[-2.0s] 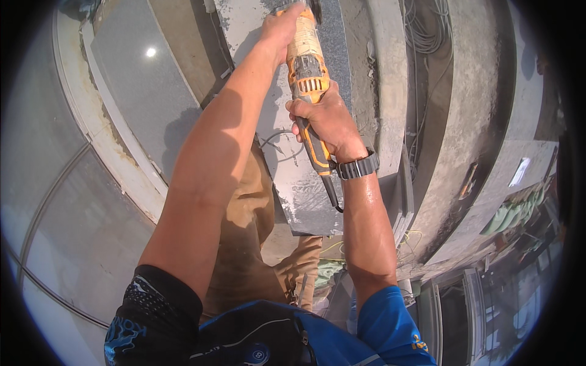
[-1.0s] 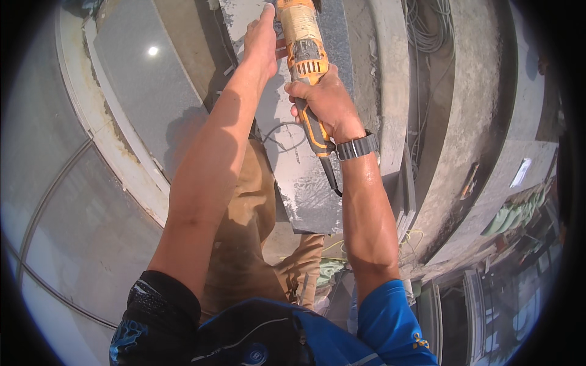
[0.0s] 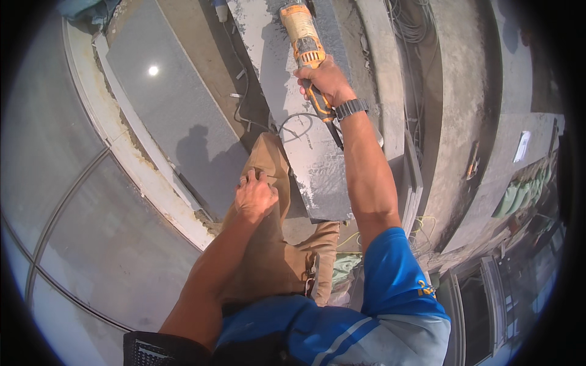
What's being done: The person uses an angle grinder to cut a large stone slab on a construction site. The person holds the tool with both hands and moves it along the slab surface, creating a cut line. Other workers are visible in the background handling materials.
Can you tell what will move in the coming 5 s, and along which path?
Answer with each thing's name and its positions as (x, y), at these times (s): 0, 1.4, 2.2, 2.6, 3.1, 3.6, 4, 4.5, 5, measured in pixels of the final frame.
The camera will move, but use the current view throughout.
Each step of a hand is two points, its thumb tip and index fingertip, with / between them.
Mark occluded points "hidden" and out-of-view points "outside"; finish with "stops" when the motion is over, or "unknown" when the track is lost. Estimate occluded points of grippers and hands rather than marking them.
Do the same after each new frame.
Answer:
yellow angle grinder: (308, 48) (312, 57) (317, 71) (312, 58) (308, 41) (315, 61) (317, 66) (311, 43) (317, 68)
left hand: (270, 189)/(261, 177) (275, 189)/(265, 176) (277, 191)/(266, 174) (276, 190)/(267, 175) (276, 188)/(268, 173) (276, 190)/(266, 176) (277, 190)/(266, 175) (266, 81)/(255, 83) (295, 22)/(278, 31)
right hand: (296, 73)/(314, 62) (301, 84)/(317, 71) (306, 97)/(321, 84) (301, 85)/(316, 73) (298, 66)/(303, 65) (304, 88)/(318, 76) (306, 92)/(321, 80) (299, 69)/(312, 59) (307, 95)/(322, 82)

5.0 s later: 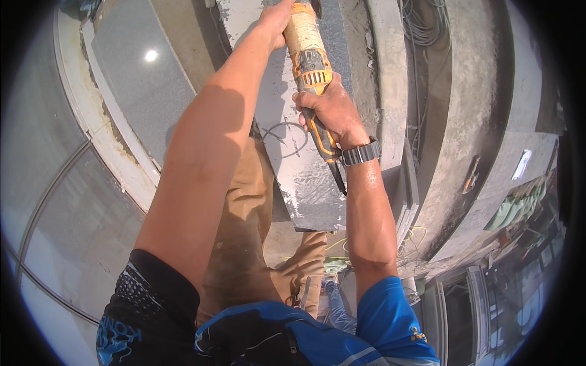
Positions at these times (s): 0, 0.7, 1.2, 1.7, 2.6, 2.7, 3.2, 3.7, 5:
yellow angle grinder: (310, 64) (302, 36) (310, 73) (303, 45) (309, 72) (309, 73) (311, 71) (303, 44) (306, 56)
left hand: (289, 7)/(269, 18) outside (297, 9)/(278, 18) outside/(276, 2) (303, 6)/(284, 14) (304, 6)/(285, 14) (306, 3)/(288, 12) outside (305, 9)/(297, 19)
right hand: (295, 97)/(315, 82) (286, 70)/(306, 57) (293, 104)/(315, 89) (288, 78)/(309, 65) (294, 105)/(315, 90) (294, 107)/(315, 92) (295, 105)/(315, 88) (287, 76)/(307, 63) (290, 88)/(311, 76)

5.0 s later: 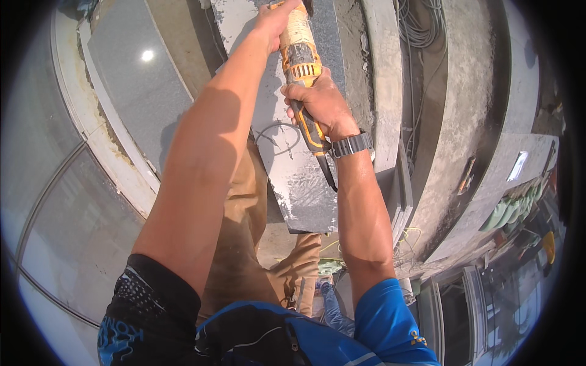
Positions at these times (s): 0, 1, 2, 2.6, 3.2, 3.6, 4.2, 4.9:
yellow angle grinder: (300, 57) (305, 85) (301, 51) (307, 86) (303, 73) (302, 59) (305, 77) (305, 86)
left hand: (300, 10)/(292, 19) (306, 24)/(285, 28) (302, 11)/(291, 20) (307, 24)/(286, 29) (306, 18)/(285, 24) (305, 17)/(285, 24) (308, 21)/(286, 27) (305, 22)/(292, 30)
right hand: (283, 90)/(305, 77) (290, 118)/(309, 102) (284, 85)/(304, 72) (290, 119)/(311, 104) (287, 107)/(307, 92) (285, 93)/(306, 79) (289, 111)/(309, 96) (289, 119)/(310, 103)

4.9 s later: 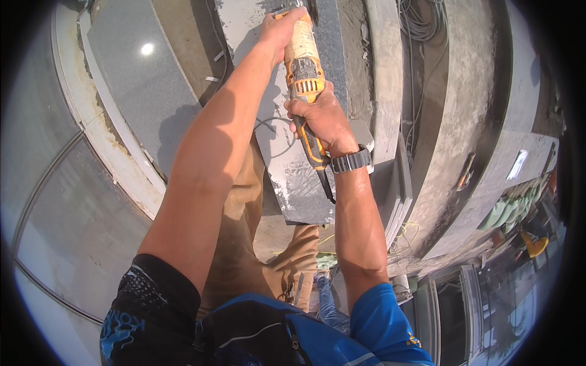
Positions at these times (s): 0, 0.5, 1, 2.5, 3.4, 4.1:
yellow angle grinder: (304, 72) (305, 84) (304, 70) (302, 55) (307, 88) (303, 56)
left hand: (305, 10)/(293, 18) (309, 23)/(287, 26) (309, 17)/(287, 22) unknown
right hand: (287, 103)/(309, 89) (290, 117)/(309, 101) (287, 103)/(308, 88) (285, 87)/(307, 76) (291, 122)/(311, 104) (286, 91)/(305, 77)

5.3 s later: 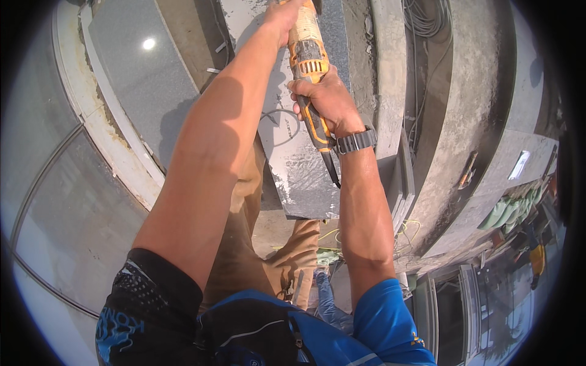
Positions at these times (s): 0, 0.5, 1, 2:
yellow angle grinder: (308, 53) (309, 78) (310, 87) (307, 62)
right hand: (290, 86)/(309, 75) (292, 109)/(312, 96) (293, 119)/(313, 104) (291, 95)/(310, 82)

